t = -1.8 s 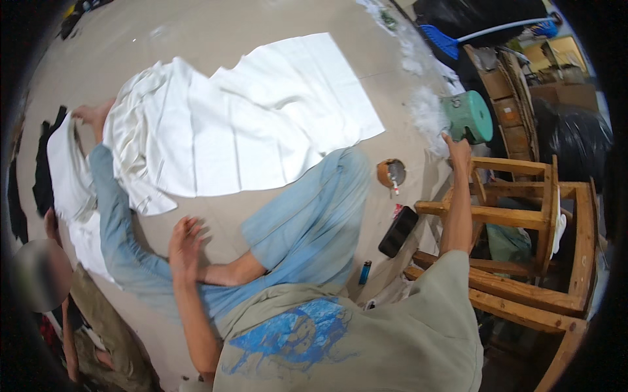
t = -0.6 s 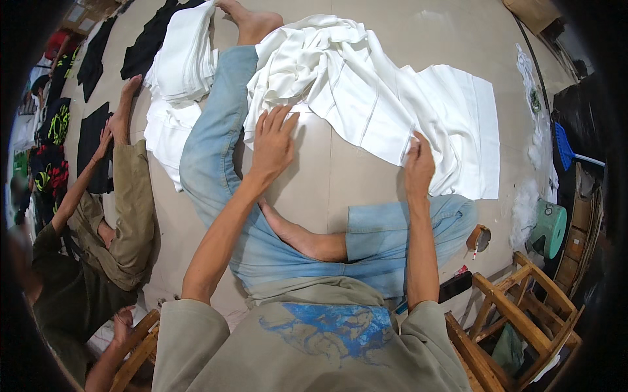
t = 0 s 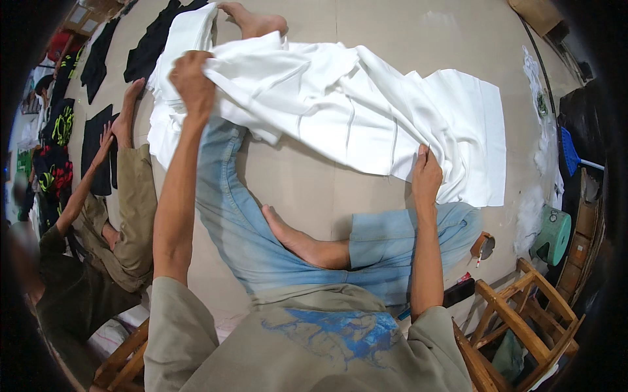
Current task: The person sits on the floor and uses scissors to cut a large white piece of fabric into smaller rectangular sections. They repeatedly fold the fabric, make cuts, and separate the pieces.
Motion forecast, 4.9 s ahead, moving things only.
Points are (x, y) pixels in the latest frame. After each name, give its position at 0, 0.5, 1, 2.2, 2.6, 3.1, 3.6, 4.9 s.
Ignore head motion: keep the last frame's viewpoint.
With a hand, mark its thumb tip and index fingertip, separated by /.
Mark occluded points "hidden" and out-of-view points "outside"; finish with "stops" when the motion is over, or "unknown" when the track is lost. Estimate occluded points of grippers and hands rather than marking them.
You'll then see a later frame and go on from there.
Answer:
long white fabric strip: (358, 110) (357, 102) (351, 128) (347, 117) stops
small red-handled thread snips: (426, 153) (424, 167) (415, 168) (380, 180) (387, 175) (385, 176) (380, 174) (354, 189)
left hand: (204, 69)/(212, 57) (206, 131)/(204, 112) (222, 184)/(230, 170) (352, 190)/(350, 172) (343, 213)/(341, 212) (342, 190)/(322, 174) (335, 193)/(332, 192) (344, 196)/(340, 196)
right hand: (421, 151)/(422, 148) (416, 160)/(412, 163) (407, 163)/(400, 180) (369, 178)/(362, 183) (377, 172)/(370, 178) (374, 172)/(370, 181) (371, 172)/(368, 181) (350, 186)/(358, 202)

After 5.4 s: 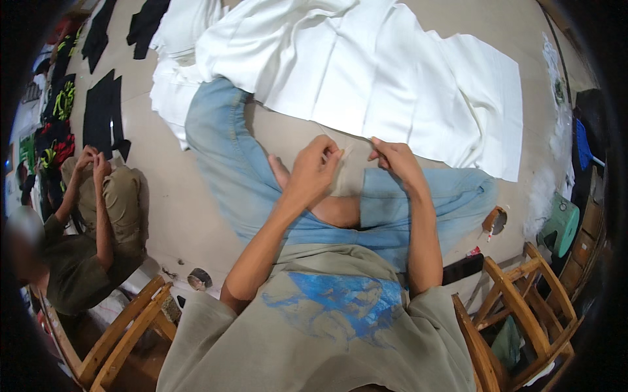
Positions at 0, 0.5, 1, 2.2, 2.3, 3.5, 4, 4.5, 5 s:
small red-handled thread snips: (377, 146) (372, 154) (391, 145) (318, 130) (319, 129) (355, 127) (353, 148) (338, 135) (316, 132)
left hand: (340, 152)/(333, 153) (284, 136)/(287, 135) (336, 151)/(329, 150) (312, 155)/(308, 152) (312, 155)/(308, 152) (294, 121)/(293, 124) (323, 138)/(319, 133) (308, 111)/(301, 108) (296, 110)/(292, 115)
right hand: (373, 140)/(373, 160) (369, 143)/(367, 162) (390, 129)/(380, 145) (312, 122)/(319, 140) (312, 122)/(319, 141) (338, 134)/(338, 141) (340, 147)/(343, 146) (329, 138)/(339, 133) (308, 136)/(319, 128)

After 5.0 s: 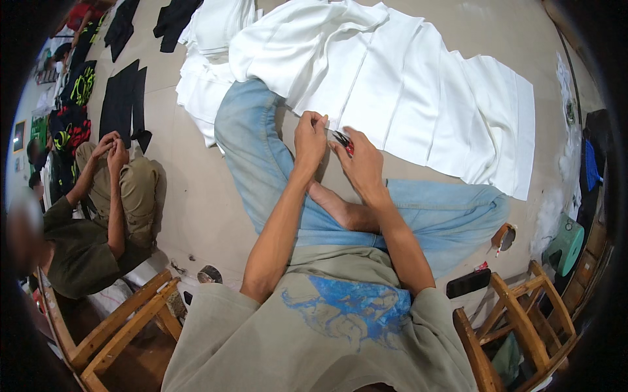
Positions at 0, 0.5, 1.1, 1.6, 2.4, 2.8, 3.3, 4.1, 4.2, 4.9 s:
long white fabric strip: (388, 78) (388, 78) (388, 78) (388, 78) (388, 78) (388, 78) (388, 78) (388, 78) (388, 78) (400, 72)
small red-handled thread snips: (343, 141) (350, 115) (348, 124) (348, 124) (389, 148) (369, 155) (551, 214) (433, 129) (400, 114) (488, 101)
left hand: (325, 118)/(320, 123) (328, 115)/(325, 118) (329, 116)/(327, 119) (329, 117)/(326, 120) (342, 146)/(335, 146) (348, 150)/(355, 149) (346, 139)/(348, 122) (229, 93)/(225, 77) (257, 64)/(260, 44) (350, 99)/(344, 73)
right hand: (336, 144)/(347, 137) (346, 120)/(358, 120) (344, 125)/(354, 128) (343, 125)/(353, 128) (378, 145)/(383, 151) (357, 156)/(357, 143) (541, 207)/(541, 211) (520, 165)/(509, 155) (412, 119)/(409, 104) (487, 99)/(484, 96)

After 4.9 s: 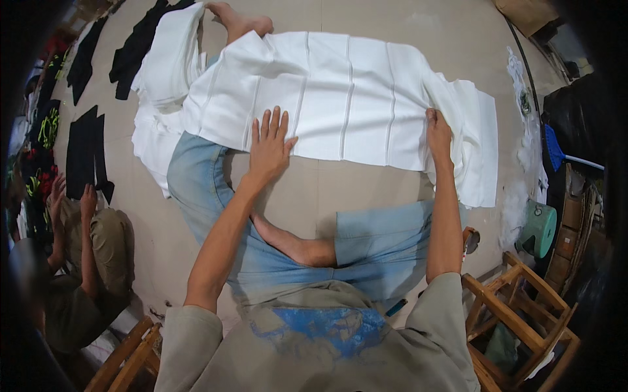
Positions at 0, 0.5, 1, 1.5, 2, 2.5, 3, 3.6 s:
small red-handled thread snips: (434, 116) (357, 168) (355, 168) (365, 178) (349, 174) (346, 171) (355, 175) (314, 174)
left hand: (293, 138)/(285, 114) (335, 172)/(333, 161) (332, 167)/(331, 169) (337, 174)/(337, 180) (337, 179)/(334, 184) (337, 180)/(335, 185) (328, 182)/(325, 185) (260, 165)/(267, 169)
right hand: (432, 115)/(429, 111) (349, 167)/(347, 169) (345, 169)/(340, 173) (367, 169)/(362, 182) (347, 169)/(349, 188) (342, 167)/(347, 184) (350, 164)/(349, 183) (310, 163)/(309, 183)

